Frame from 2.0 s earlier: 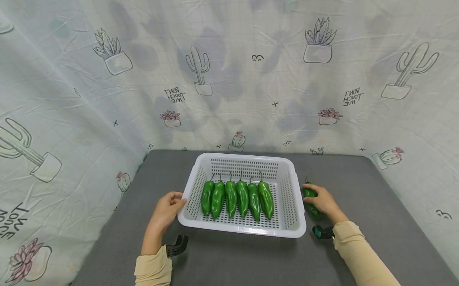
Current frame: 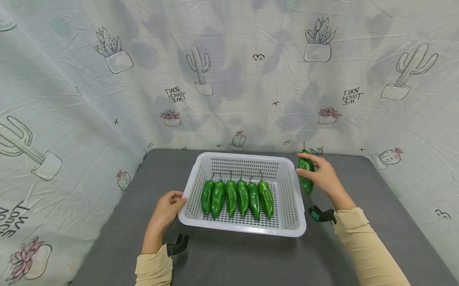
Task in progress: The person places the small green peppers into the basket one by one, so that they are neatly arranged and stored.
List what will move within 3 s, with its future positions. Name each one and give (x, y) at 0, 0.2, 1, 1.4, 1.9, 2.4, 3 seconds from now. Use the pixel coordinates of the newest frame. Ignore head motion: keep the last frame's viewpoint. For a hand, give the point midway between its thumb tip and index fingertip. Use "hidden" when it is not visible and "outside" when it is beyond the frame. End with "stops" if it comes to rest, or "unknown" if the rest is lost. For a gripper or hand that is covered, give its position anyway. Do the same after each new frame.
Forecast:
small green pepper: (306, 172) (299, 171) (279, 184) (278, 190) (278, 196) stops
right hand: (297, 162) (290, 161) (269, 176) (267, 185) (267, 193) stops

